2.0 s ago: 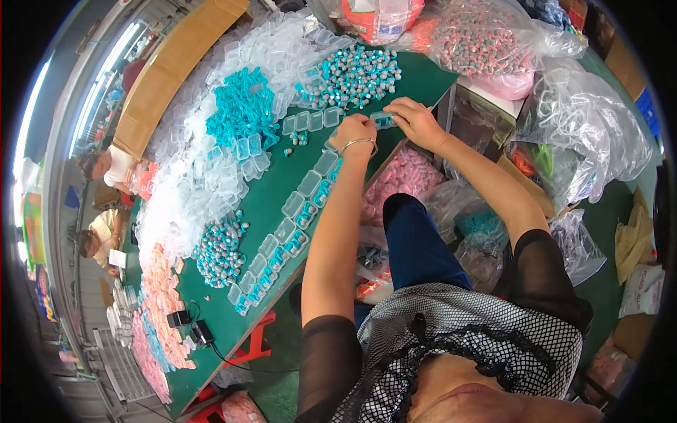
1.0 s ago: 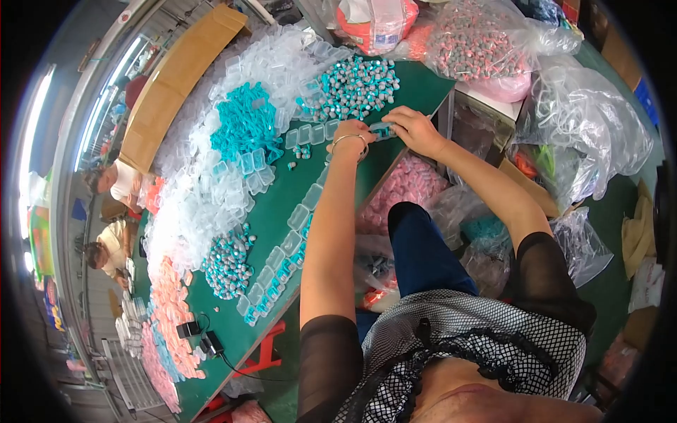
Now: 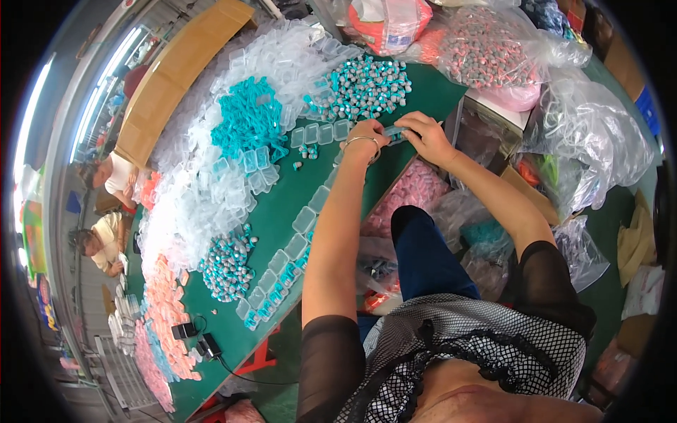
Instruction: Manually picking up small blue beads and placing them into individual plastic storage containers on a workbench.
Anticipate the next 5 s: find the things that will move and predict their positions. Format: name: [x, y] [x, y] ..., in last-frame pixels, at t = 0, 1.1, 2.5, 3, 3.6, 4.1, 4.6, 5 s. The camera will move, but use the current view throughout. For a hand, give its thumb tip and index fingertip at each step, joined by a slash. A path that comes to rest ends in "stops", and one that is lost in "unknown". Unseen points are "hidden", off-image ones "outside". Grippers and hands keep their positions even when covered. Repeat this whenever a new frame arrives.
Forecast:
left hand: [388, 143]/[379, 132] [396, 138]/[390, 132] [379, 171]/[363, 142] [381, 173]/[365, 145] stops
right hand: [405, 132]/[399, 124] [407, 134]/[400, 121] [373, 145]/[365, 138] [400, 164]/[388, 161] [394, 165]/[383, 154] [397, 167]/[390, 152] [396, 168]/[385, 161] [390, 167]/[383, 158]

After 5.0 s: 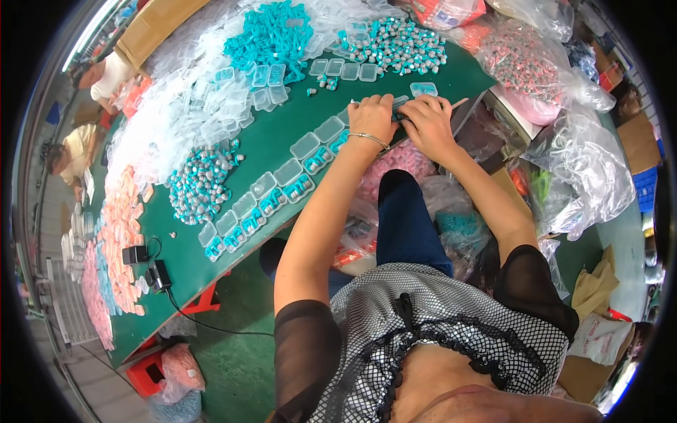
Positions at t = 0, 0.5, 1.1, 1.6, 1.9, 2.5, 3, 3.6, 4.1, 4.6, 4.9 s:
clear plastic case with blue pieces: hidden hidden hidden hidden [365, 120] [375, 123] [377, 121] [379, 122] [377, 121] [377, 111] [379, 110]
clear plastic case with blue pieces: [333, 134] [333, 134] [333, 134] [333, 134] hidden hidden hidden hidden hidden [340, 137] [348, 136]
left hand: [393, 126]/[390, 98] [393, 124]/[389, 98] [393, 123]/[391, 105] [392, 119]/[389, 108] [370, 142]/[357, 112] [371, 137]/[362, 108] [372, 139]/[365, 116] [373, 137]/[369, 120] [372, 131]/[368, 123] [346, 157]/[334, 132] [349, 158]/[342, 136]
right hand: [406, 123]/[403, 111] [406, 124]/[403, 111] [409, 120]/[404, 101] [406, 115]/[404, 101] [413, 106]/[406, 94] [375, 108]/[370, 102] [403, 125]/[397, 115] [403, 133]/[394, 120] [384, 127]/[378, 115] [393, 109]/[381, 98] [349, 121]/[340, 111]

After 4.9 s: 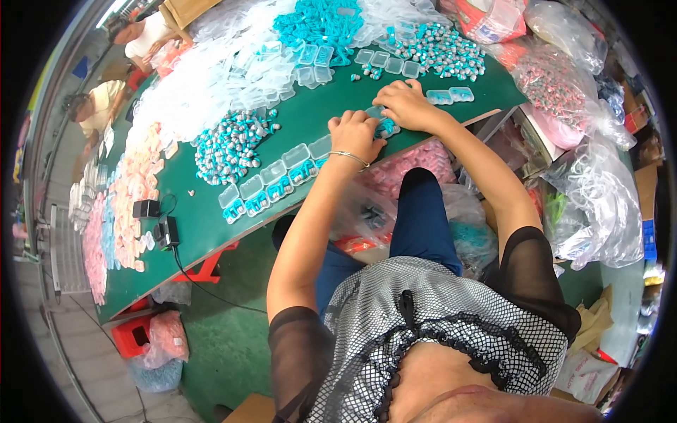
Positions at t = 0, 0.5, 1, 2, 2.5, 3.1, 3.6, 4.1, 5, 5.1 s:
clear plastic case with blue pieces: [384, 124] [390, 123] [392, 111] stops
clear plastic case with blue pieces: [349, 130] [349, 130] [349, 130] [355, 140] [361, 136] [361, 127] [361, 118] stops
clear plastic case with blue pieces: [322, 151] [322, 151] hidden hidden hidden [329, 155] [329, 159] [328, 162] [336, 140] [337, 139]
left hand: [380, 146]/[376, 123] [382, 133]/[381, 119] [370, 141]/[360, 112] [358, 151]/[353, 125] [362, 144]/[356, 135] [336, 175]/[326, 151] [338, 170]/[318, 134] [337, 169]/[323, 150] [309, 189]/[292, 165] [308, 189]/[292, 167]
right hand: [385, 111]/[377, 100] [396, 130]/[390, 115] [407, 118]/[400, 106] [372, 139]/[365, 127] [374, 137]/[368, 127] [338, 134]/[329, 124] [343, 147]/[339, 139] [350, 161]/[343, 152] [360, 129]/[341, 125] [329, 139]/[314, 134]

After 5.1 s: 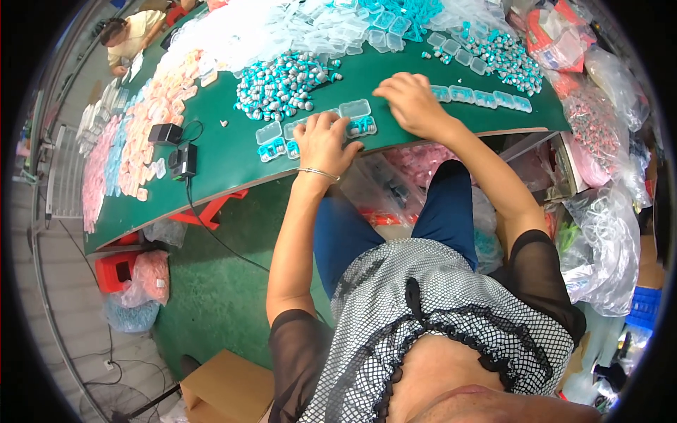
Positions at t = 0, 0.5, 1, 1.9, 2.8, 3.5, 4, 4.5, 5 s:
clear plastic case with blue pieces: [359, 119] [365, 122] [374, 124] [384, 116] [386, 120] [388, 123] [386, 122] [389, 119] [392, 114]
left hand: [358, 146]/[348, 120] [359, 135]/[350, 98] [365, 132]/[364, 120] [371, 149]/[363, 116] [385, 136]/[381, 126] [385, 138]/[379, 120] [384, 131]/[380, 113] [384, 135]/[381, 103] [386, 132]/[382, 100]
right hand: [393, 104]/[380, 94] [372, 111]/[370, 102] [380, 129]/[375, 116] [402, 108]/[384, 95] [403, 115]/[388, 100] [403, 125]/[389, 106] [401, 127]/[389, 107] [401, 131]/[399, 124] [399, 121]/[397, 116]

